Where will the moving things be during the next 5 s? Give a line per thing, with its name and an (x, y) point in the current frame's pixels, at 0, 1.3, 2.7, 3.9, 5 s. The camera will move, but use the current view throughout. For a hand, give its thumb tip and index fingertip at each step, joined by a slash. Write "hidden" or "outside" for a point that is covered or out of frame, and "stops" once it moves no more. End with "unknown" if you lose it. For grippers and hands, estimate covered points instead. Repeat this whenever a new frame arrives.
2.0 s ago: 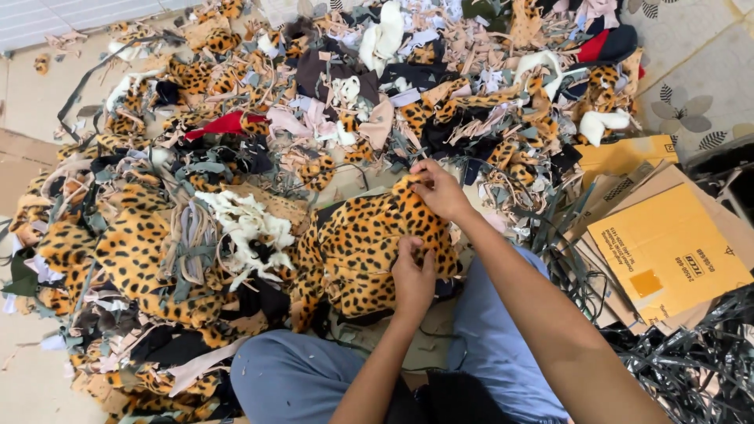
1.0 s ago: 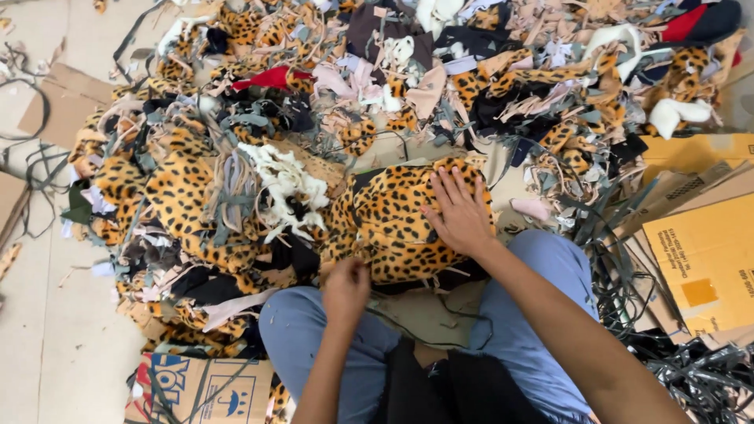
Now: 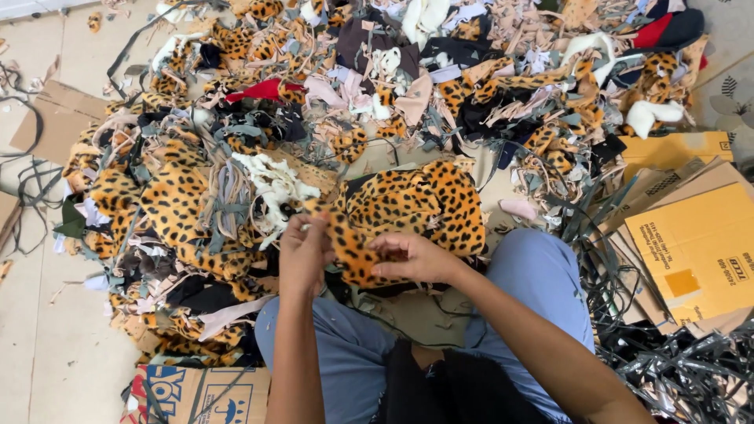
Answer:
yellow printed cardboard sheet: (695, 250) (695, 250) (695, 250) (695, 250) (678, 213)
leopard print fabric piece: (350, 247) (448, 218) (441, 207) stops
left hand: (321, 216)/(321, 224) (438, 175)/(438, 170) (395, 215)/(399, 210) (427, 217)/(415, 197) (604, 215)/(599, 201)
right hand: (373, 271)/(365, 257) (465, 268)/(459, 266) (420, 205)/(421, 177) (430, 200)/(432, 174) (713, 272)/(721, 267)

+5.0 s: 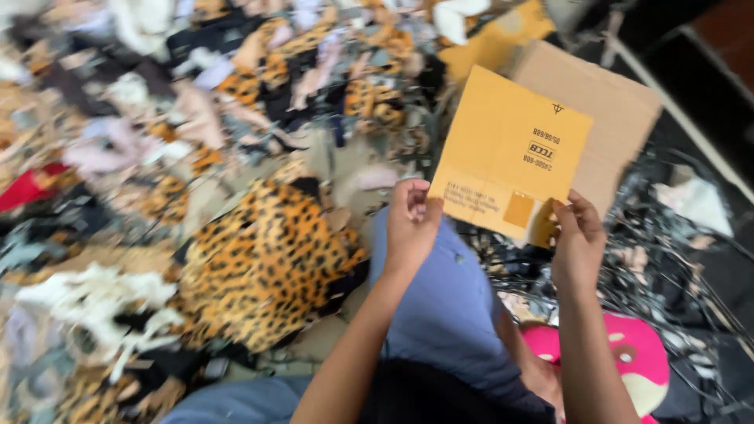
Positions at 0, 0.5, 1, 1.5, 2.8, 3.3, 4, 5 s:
yellow printed cardboard sheet: (511, 153) (259, 294) (250, 307) stops
leopard fabric strip with pale backing: hidden hidden hidden hidden (194, 335) (168, 393) (180, 373) (94, 390)
left hand: (438, 201)/(427, 187) (233, 354)/(202, 341) (239, 350)/(213, 340) (237, 362)/(212, 346) (216, 351)/(204, 354) (163, 412)/(159, 419) (181, 394)/(179, 384) (153, 399)/(143, 393)
right hand: (559, 204)/(566, 193) (317, 286)/(328, 257) (211, 321)/(204, 284) (214, 316)/(215, 269) (212, 313)/(211, 267) (212, 314)/(214, 267) (214, 321)/(208, 270) (220, 308)/(219, 297)

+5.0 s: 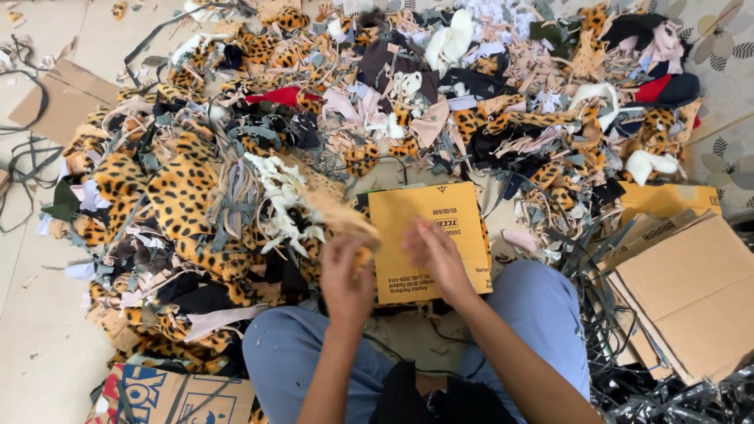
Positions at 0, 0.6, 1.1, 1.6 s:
leopard fabric strip with pale backing: (342, 216) (428, 230) (426, 201) (429, 201)
left hand: (362, 251)/(374, 239) (401, 246)/(395, 243) (382, 207)/(383, 202) (378, 199)/(370, 191)
right hand: (427, 225)/(412, 221) (457, 199)/(451, 214) (471, 200)/(472, 191) (475, 197)/(474, 195)

